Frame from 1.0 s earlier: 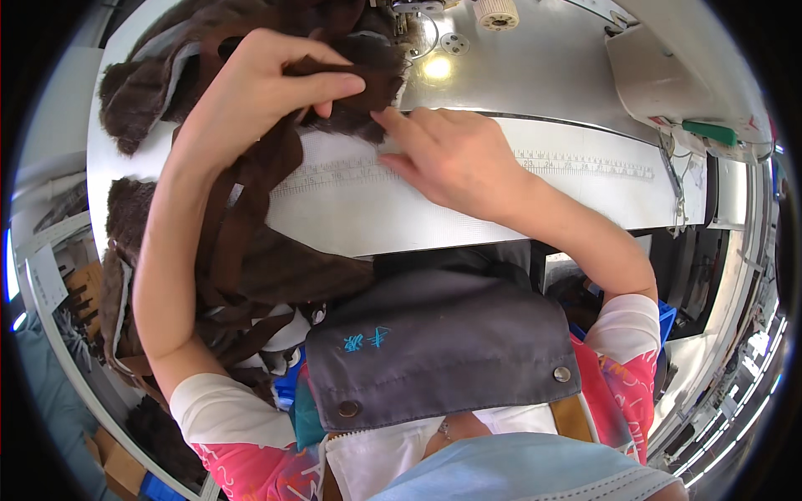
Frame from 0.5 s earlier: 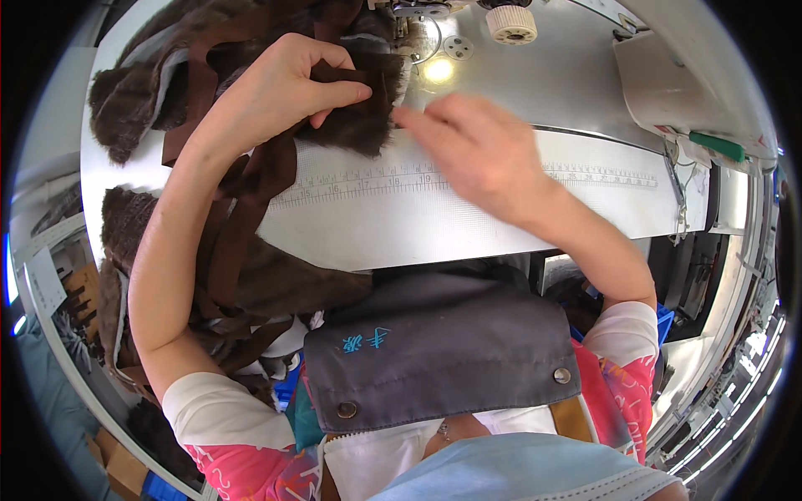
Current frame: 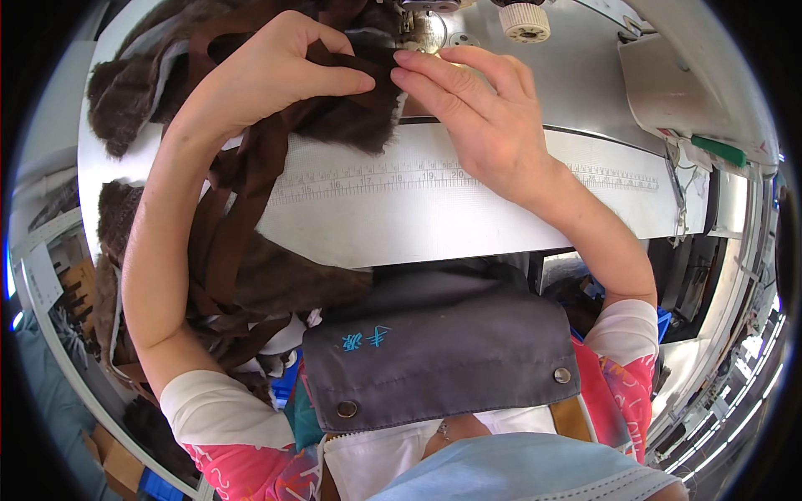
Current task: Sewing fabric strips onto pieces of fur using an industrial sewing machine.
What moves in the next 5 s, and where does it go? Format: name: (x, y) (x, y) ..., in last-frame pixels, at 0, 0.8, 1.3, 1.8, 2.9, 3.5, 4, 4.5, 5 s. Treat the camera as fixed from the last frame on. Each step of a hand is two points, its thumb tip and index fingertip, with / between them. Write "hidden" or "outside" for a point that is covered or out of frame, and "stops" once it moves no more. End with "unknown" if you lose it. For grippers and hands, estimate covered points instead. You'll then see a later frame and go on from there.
brown fur piece with pale backing: (345, 106) (303, 45) (263, 54) (263, 44) (346, 39) (162, 167) (150, 61) stops
long ribbed brown fur piece: (276, 276) (276, 276) (276, 276) (276, 276) (276, 276) (370, 195) (305, 203) (178, 179) (186, 179)
brown fabric strip: (257, 157) (191, 140) (207, 144) (209, 135) (287, 130) (283, 178) (212, 60) stops
brown fabric strip: hidden hidden hidden hidden hidden hidden (255, 239) (263, 248) (267, 256)
left hand: (365, 78)/(342, 82) (357, 110)/(377, 78) (381, 82)/(390, 52) (386, 68)/(388, 42) unknown
right hand: (438, 109)/(406, 77) (435, 109)/(398, 83) (443, 80)/(408, 61) (440, 75)/(414, 54) (417, 314)/(395, 277) (417, 130)/(417, 124) (397, 233)/(385, 200) (427, 178)/(414, 143) (402, 126)/(406, 106)

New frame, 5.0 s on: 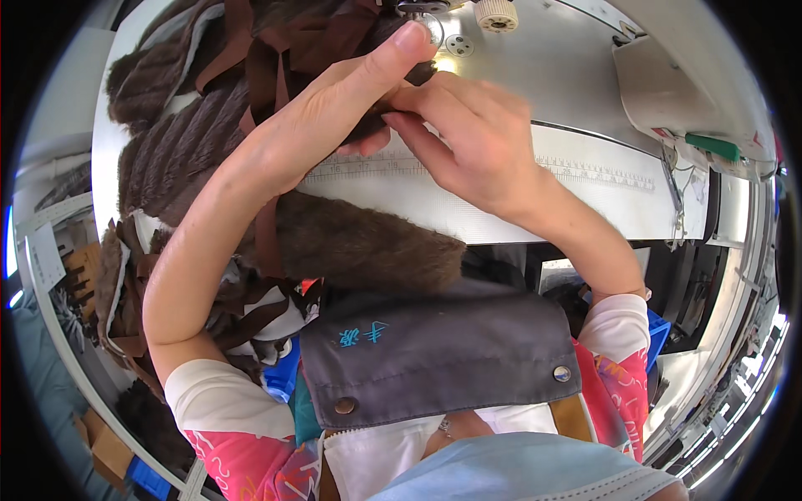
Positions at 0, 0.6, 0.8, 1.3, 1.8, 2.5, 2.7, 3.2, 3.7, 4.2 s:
brown fur piece with pale backing: (169, 56) (169, 56) (169, 56) (169, 56) (169, 56) (169, 56) (169, 56) (169, 56) (203, 16) (141, 40)
long ribbed brown fur piece: (200, 150) (185, 151) (183, 154) (185, 151) (195, 146) (190, 118) (189, 118) (190, 116) (241, 190) (241, 190)
brown fabric strip: (226, 53) (226, 53) (226, 53) (226, 53) (226, 53) (226, 53) (226, 53) (226, 53) (233, 25) hidden
brown fabric strip: (267, 225) (276, 195) (278, 174) (278, 174) (269, 206) (274, 175) (270, 178) (277, 174) (293, 139) (271, 116)
left hand: (410, 36)/(426, 79) (377, 90)/(375, 86) (395, 91)/(383, 91) (398, 86)/(381, 95) (367, 102)/(386, 79) (375, 49)/(387, 36) (376, 49)/(384, 36) (379, 44)/(385, 32) outside (276, 51)/outside
right hand: (396, 114)/(399, 96) (437, 124)/(418, 98) (432, 145)/(409, 118) (452, 122)/(418, 97) (444, 111)/(415, 90) (438, 70)/(414, 51) (437, 74)/(410, 56) (441, 70)/(420, 50) (486, 120)/(462, 99) (283, 24)/(277, 34)

